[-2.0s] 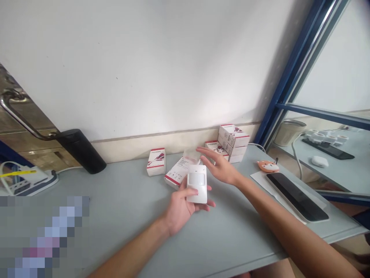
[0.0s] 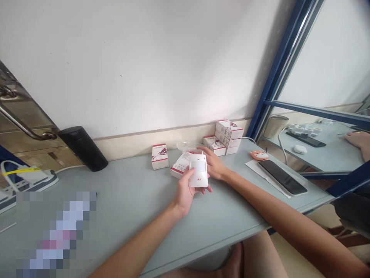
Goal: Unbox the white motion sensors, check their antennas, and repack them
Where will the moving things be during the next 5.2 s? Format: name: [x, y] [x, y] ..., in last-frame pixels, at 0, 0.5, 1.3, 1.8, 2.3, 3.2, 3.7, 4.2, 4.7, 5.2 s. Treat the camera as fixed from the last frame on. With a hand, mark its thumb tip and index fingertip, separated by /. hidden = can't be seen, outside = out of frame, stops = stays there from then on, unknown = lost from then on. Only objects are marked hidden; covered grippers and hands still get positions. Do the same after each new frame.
white motion sensor with antenna: [198, 171] [197, 170] [193, 166] [197, 169] [202, 169] [197, 173] [196, 176] [195, 176] [194, 172] [194, 173]
clear plastic bag: [187, 149] [190, 147] [195, 144] stops
left hand: [196, 168]/[202, 167] [195, 167]/[200, 165] [187, 160]/[198, 160] [191, 167]/[202, 166] [193, 165]/[206, 174] [191, 165]/[199, 179] [189, 168]/[202, 177] [189, 168]/[201, 173] [187, 166]/[199, 167] [188, 167]/[198, 166]
right hand: [199, 160]/[193, 156] [198, 162]/[194, 155] [203, 150]/[199, 153] [203, 150]/[199, 158] [228, 126]/[223, 135] [260, 114]/[254, 123] [255, 116]/[252, 129] unknown

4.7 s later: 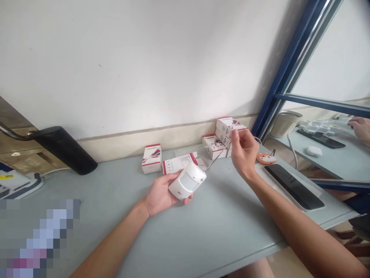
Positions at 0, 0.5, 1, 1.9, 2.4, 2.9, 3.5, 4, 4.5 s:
white motion sensor with antenna: [188, 181] [188, 182] [188, 178] [175, 165] [160, 159] [184, 174] [183, 176] [185, 177] [184, 174]
clear plastic bag: [186, 151] [186, 151] [186, 151] [186, 151] [186, 151] [208, 133] [217, 128] [200, 135] [198, 142]
left hand: [180, 174]/[194, 174] [181, 174]/[193, 173] [181, 171]/[193, 170] [168, 161]/[179, 159] [153, 158]/[159, 153] [176, 168]/[189, 170] [177, 169]/[191, 174] [179, 169]/[194, 174] [178, 168]/[192, 170]
right hand: [237, 130]/[238, 144] [227, 137]/[231, 151] [214, 147]/[208, 150] [207, 152]/[198, 140] [201, 146]/[198, 148] [220, 136]/[219, 137] [212, 139]/[215, 152] [204, 145]/[207, 156] [200, 150]/[200, 159]

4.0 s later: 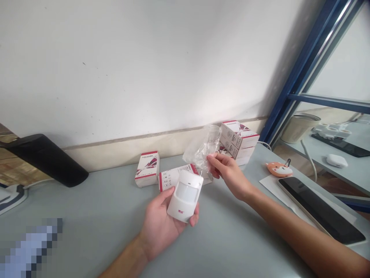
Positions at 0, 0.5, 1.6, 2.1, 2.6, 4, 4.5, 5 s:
white motion sensor with antenna: [185, 197] [184, 193] [182, 189] [182, 188] [192, 183] [194, 184] [192, 184] [175, 176]
clear plastic bag: [203, 148] [200, 156] [195, 153] [194, 154] [190, 163] [195, 177] [193, 182] [178, 180]
left hand: [178, 186]/[195, 192] [176, 185]/[193, 188] [174, 184]/[190, 181] [174, 184]/[191, 183] [187, 189]/[192, 176] [192, 201]/[193, 191] [198, 200]/[192, 184] [177, 181]/[172, 167]
right hand: [207, 156]/[212, 169] [203, 163]/[203, 173] [196, 184]/[192, 164] [195, 181]/[192, 169] [200, 184]/[195, 180] [200, 203]/[201, 197] [199, 201]/[204, 199] [197, 179]/[200, 186]

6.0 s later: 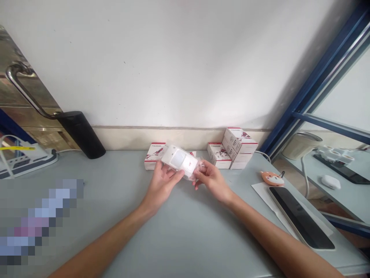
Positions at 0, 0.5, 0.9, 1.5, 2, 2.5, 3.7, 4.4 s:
white motion sensor with antenna: [181, 161] [186, 162] [185, 166] [189, 169] [187, 174] [189, 163] [190, 176] [211, 156]
clear plastic bag: [183, 163] [186, 162] [185, 166] [188, 169] [185, 176] [188, 163] [190, 173] [211, 156]
red and white sensor box: [178, 169] [178, 169] [178, 169] [178, 169] [178, 169] [178, 169] [178, 169] [184, 173]
left hand: [184, 169]/[173, 156] [176, 171]/[181, 159] [169, 172]/[179, 166] [177, 175]/[184, 166] [184, 167]/[180, 157] [176, 170]/[189, 165] [186, 176]/[189, 169] [181, 182]/[183, 164]
right hand: [192, 170]/[193, 169] [203, 178]/[201, 175] [199, 167]/[200, 174] [201, 165]/[202, 168] [201, 161]/[203, 171] [201, 162]/[205, 171] [183, 193]/[185, 160] [199, 165]/[216, 149]

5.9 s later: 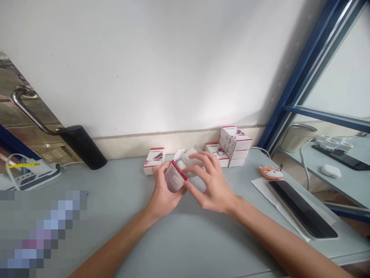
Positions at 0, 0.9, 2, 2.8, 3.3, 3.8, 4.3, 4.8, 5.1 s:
red and white sensor box: [176, 176] [183, 181] stops
left hand: [185, 183]/[171, 163] [184, 184]/[180, 170] [187, 187]/[177, 168] [186, 185]/[179, 169] [186, 186]/[180, 170] [187, 186]/[181, 170] [180, 180]/[177, 165] [176, 175]/[176, 162] [178, 174]/[178, 164]
right hand: [189, 182]/[185, 173] [197, 176]/[189, 171] [195, 173]/[192, 173] [203, 164]/[197, 157] [213, 160]/[213, 152] [214, 159]/[210, 152] stops

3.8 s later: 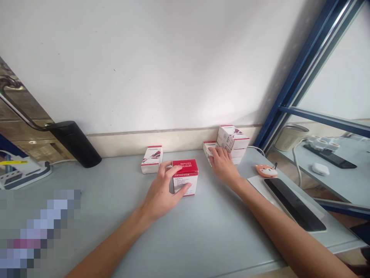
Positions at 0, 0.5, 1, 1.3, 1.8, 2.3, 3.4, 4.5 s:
red and white sensor box: [186, 178] [184, 176] [184, 177] [184, 177] [183, 183] [179, 192] [182, 198] [181, 194]
white mounting bracket: hidden hidden hidden hidden [200, 159] [183, 179] [182, 180] [177, 182]
left hand: [186, 184]/[181, 167] [179, 178]/[176, 162] [176, 172]/[176, 159] [177, 171]/[177, 162] [177, 165]/[174, 164] [166, 163]/[174, 168] [162, 181]/[171, 183] [175, 179]/[167, 180]
right hand: [212, 157]/[208, 150] [213, 156]/[209, 151] [212, 155]/[208, 149] [212, 155]/[207, 149] [206, 167]/[203, 155] [196, 185]/[184, 182] [192, 186]/[194, 188] [214, 159]/[212, 162]

